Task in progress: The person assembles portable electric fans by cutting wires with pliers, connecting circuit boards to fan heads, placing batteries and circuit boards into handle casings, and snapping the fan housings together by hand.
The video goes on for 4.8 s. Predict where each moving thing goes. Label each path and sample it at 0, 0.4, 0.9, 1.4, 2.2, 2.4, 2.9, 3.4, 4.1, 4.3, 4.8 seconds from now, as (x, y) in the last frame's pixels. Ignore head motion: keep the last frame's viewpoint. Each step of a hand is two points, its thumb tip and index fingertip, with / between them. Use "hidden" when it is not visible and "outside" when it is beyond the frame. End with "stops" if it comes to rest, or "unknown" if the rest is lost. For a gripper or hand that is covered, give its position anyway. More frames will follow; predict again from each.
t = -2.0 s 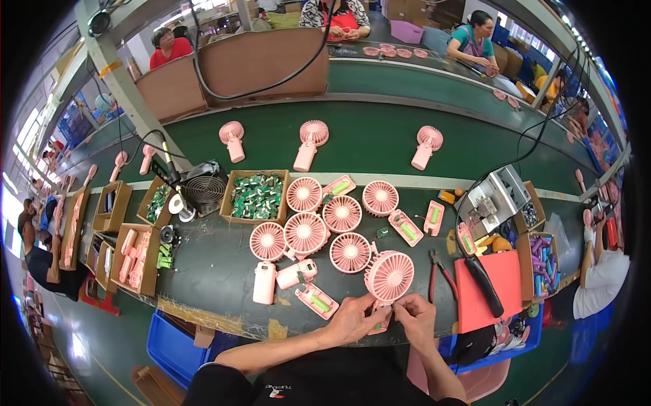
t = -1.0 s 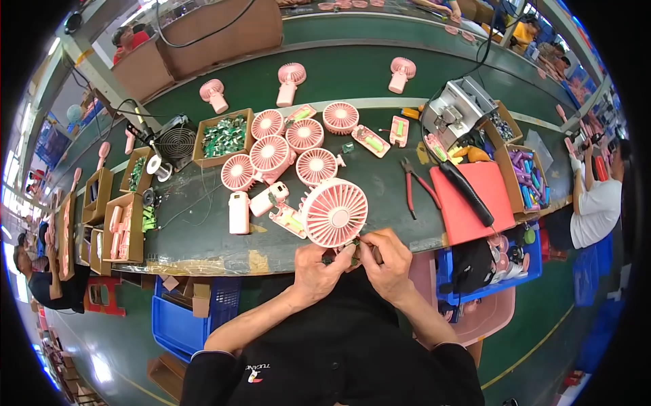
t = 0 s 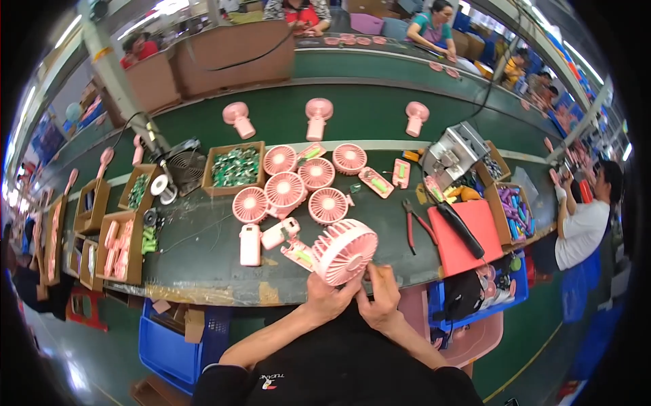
pink round fan head: (344, 252) (360, 265) (371, 280) (364, 213) (369, 212) stops
pink handle casing with green battery: hidden hidden hidden (378, 259) (375, 261) (375, 261) (375, 262) (373, 263) (364, 264) stops
left hand: (361, 273)/(359, 261) (365, 278)/(366, 265) (367, 281)/(366, 259) (372, 246)/(376, 246) (373, 244)/(377, 246) (374, 243)/(378, 246) (374, 242)/(378, 246) (372, 243)/(376, 248) (364, 243)/(367, 247) stops
right hand: (361, 281)/(368, 260) (363, 288)/(372, 263) (374, 287)/(369, 274) (398, 253)/(397, 246) (383, 245)/(380, 247) (384, 247)/(380, 249) (382, 248)/(382, 250) (380, 249)/(380, 252) (369, 247)/(371, 257) stops

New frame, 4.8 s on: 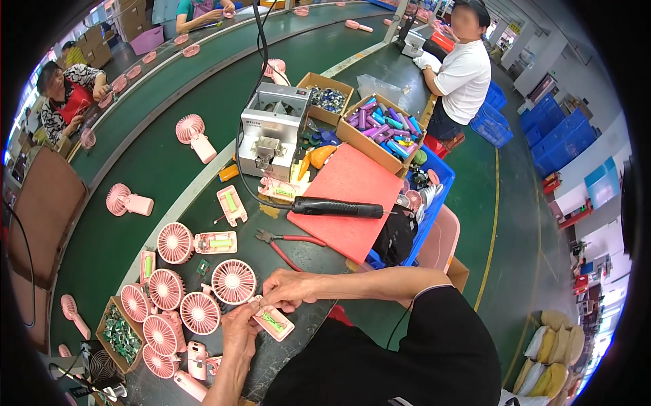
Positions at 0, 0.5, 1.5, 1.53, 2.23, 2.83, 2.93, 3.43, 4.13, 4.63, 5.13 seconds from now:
left hand: (254, 304)/(260, 301) (255, 306)/(263, 304) (253, 300)/(263, 299) (253, 300)/(263, 300) (252, 300)/(261, 299) (253, 302)/(260, 300) (253, 302)/(261, 300) (251, 314)/(256, 312) (83, 321)/(106, 295) unknown

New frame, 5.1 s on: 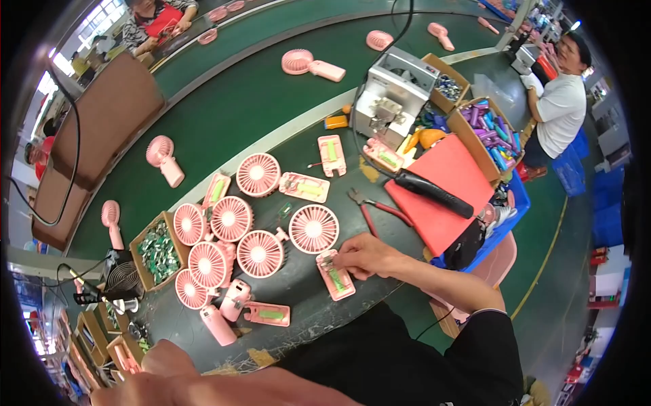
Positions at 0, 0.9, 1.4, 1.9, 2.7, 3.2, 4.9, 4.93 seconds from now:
right hand: (333, 260)/(344, 269) (326, 252)/(336, 262) (322, 253)/(332, 262) (322, 252)/(332, 261) (323, 253)/(330, 260) (321, 253)/(329, 260) (355, 290)/(350, 275) (355, 291)/(350, 275)

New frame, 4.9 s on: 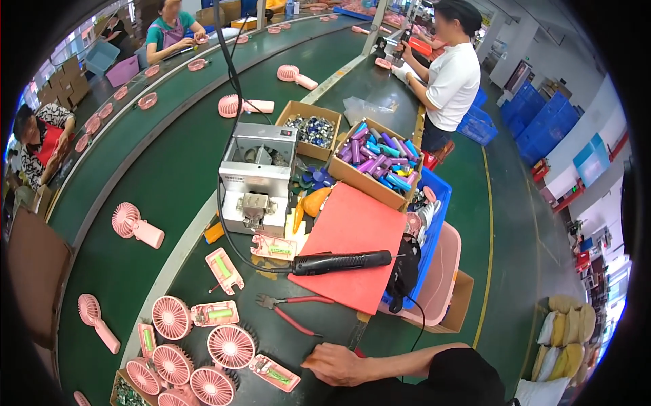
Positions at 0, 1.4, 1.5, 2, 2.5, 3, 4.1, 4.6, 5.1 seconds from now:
right hand: (316, 372)/(302, 364) (400, 276)/(403, 261) (397, 274)/(401, 260) (374, 304)/(373, 298) (299, 403)/(303, 399) (311, 399)/(309, 396) (318, 374)/(314, 368) (311, 395)/(311, 394) (308, 398)/(306, 398)

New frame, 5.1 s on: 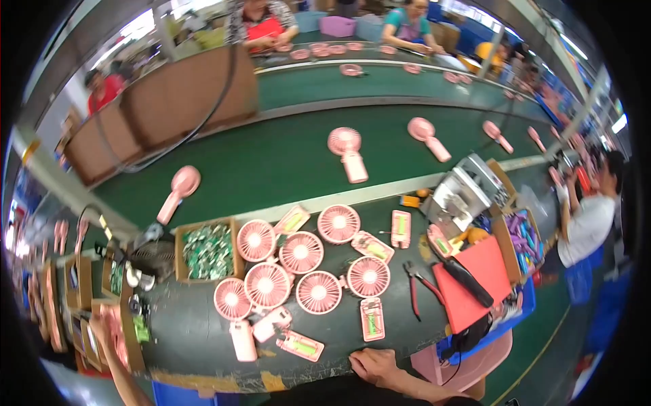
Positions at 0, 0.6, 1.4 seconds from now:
pink handle cover: hidden (216, 342) (409, 313)
left hand: (109, 305)/(108, 312) (191, 337)/(188, 330) (358, 337)/(345, 314)
right hand: (349, 361)/(352, 359) (342, 368)/(333, 354) (402, 326)/(402, 312)

